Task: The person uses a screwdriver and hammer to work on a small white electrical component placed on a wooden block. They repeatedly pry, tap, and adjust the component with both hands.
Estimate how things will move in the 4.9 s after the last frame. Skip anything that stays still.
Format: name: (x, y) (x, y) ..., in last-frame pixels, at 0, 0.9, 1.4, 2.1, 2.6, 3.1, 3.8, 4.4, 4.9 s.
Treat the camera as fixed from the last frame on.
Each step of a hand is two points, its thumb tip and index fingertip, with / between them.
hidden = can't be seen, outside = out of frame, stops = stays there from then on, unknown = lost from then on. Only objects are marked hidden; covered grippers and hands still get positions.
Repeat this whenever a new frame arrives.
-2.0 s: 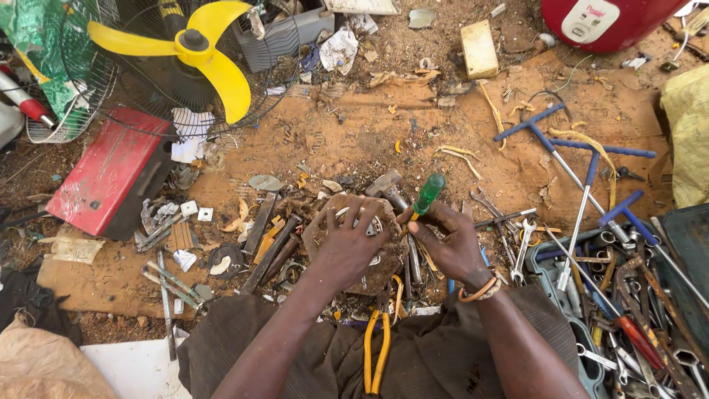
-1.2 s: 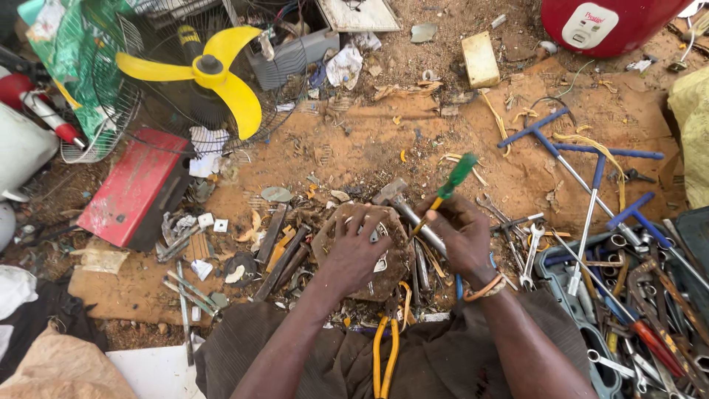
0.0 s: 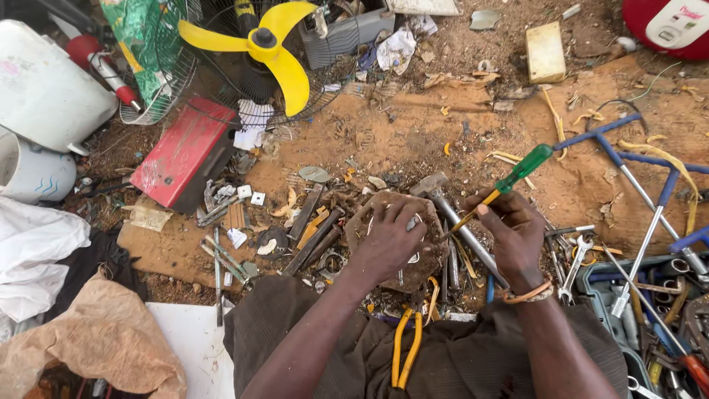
green-handled screwdriver with yellow shaft: (498, 190) (517, 187) (504, 193) (499, 193) (503, 191) (506, 190) (509, 189) (506, 190) (504, 192)
left hand: (425, 251)/(415, 234) (404, 244)/(426, 234) (427, 256)/(422, 238) (426, 256)/(416, 236) (426, 259)/(418, 238) (427, 254)/(427, 231) (417, 240)/(427, 227) (417, 246)/(429, 223) (412, 244)/(402, 236)
right hand: (481, 210)/(481, 196) (495, 205)/(496, 194) (486, 211)/(487, 197) (482, 211)/(483, 197) (486, 209)/(487, 195) stops

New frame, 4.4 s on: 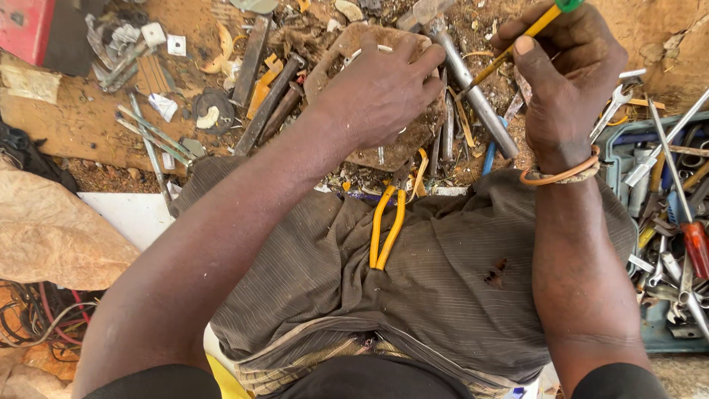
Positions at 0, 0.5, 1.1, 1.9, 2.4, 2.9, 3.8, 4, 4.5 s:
green-handled screwdriver with yellow shaft: (554, 12) (549, 17) (537, 22) (544, 16) (551, 14) (539, 16) (502, 33) (495, 33) (492, 35)
left hand: (404, 107)/(422, 74) (398, 105)/(384, 94) (427, 92)/(404, 82) (407, 101)/(393, 92) (410, 116)/(423, 71) (407, 109)/(377, 104) (402, 106)/(395, 98) (407, 116)/(418, 102) (398, 118)/(411, 96)
right hand: (520, 39)/(529, 16) (517, 39)/(525, 20) (517, 46)/(521, 26) (512, 42)/(522, 21) (518, 40)/(523, 21) (518, 37)/(511, 30) (490, 55)/(488, 41) (484, 58)/(482, 45) (481, 59)/(479, 50)

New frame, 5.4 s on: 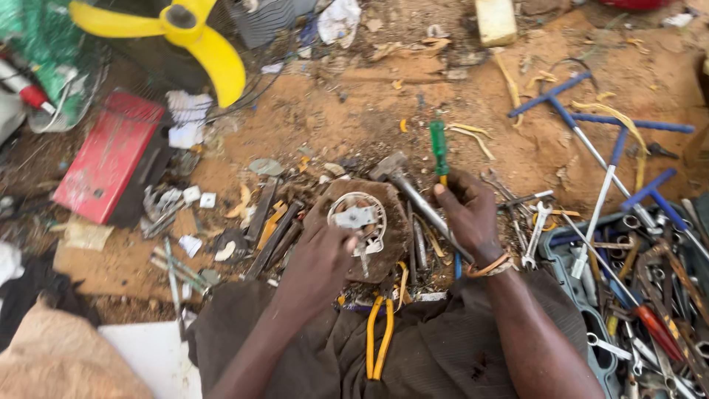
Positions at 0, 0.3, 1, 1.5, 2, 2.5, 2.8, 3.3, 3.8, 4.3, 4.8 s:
green-handled screwdriver with yellow shaft: (442, 173) (457, 151) (482, 157) (496, 168) (490, 191) (422, 242) (434, 236) (436, 240) (491, 243) (558, 271) (555, 286)
small white electric motor with metal bracket: (358, 223) (358, 223) (358, 223) (364, 227) (376, 230) (373, 230) (373, 230) (367, 233) (382, 234) (384, 239) (385, 243)
left hand: (348, 246)/(345, 240) outside outside (371, 243)/(379, 195) (398, 267)/(382, 196) (397, 243)/(423, 242) (404, 243)/(416, 245) (404, 256)/(409, 246) (417, 266)/(393, 200) (424, 276)/(401, 209) (404, 275)/(405, 212)
right hand: (440, 191)/(437, 183) (452, 175)/(458, 180) (475, 166)/(481, 149) (489, 170)/(488, 172) (499, 193)/(502, 185) (431, 243)/(444, 218) (439, 235)/(454, 224) (440, 242)/(457, 231) (489, 252)/(502, 241) (570, 291)/(570, 273) (555, 296)/(533, 273)

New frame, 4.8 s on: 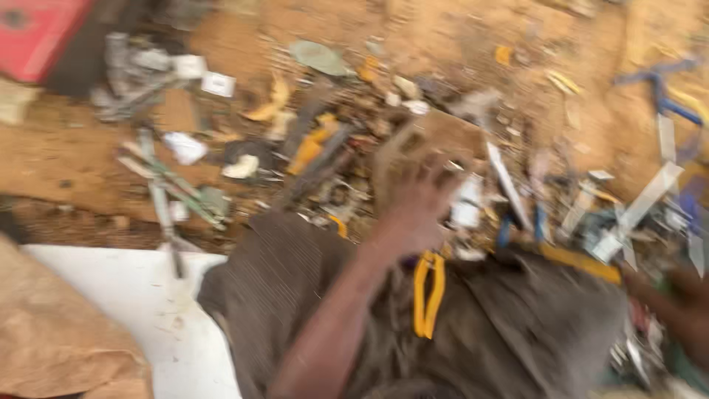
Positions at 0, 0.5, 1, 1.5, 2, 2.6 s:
green-handled screwdriver with yellow shaft: (615, 275) (547, 262) (552, 258) (547, 247) (571, 268) (540, 220)
small white electric motor with metal bracket: (449, 197) (430, 184) (430, 185) (431, 189) (442, 194) (441, 185)
left hand: (454, 233)/(481, 168) (445, 218)/(476, 223) (448, 219)/(476, 222) (464, 222)/(481, 208) (470, 196)/(478, 179) (469, 198)/(462, 153)
right hand: (611, 284)/(593, 258) (568, 305)/(569, 275) (567, 293)/(571, 267) (566, 269)/(555, 247) (584, 297)/(577, 273) (563, 264)/(551, 225)

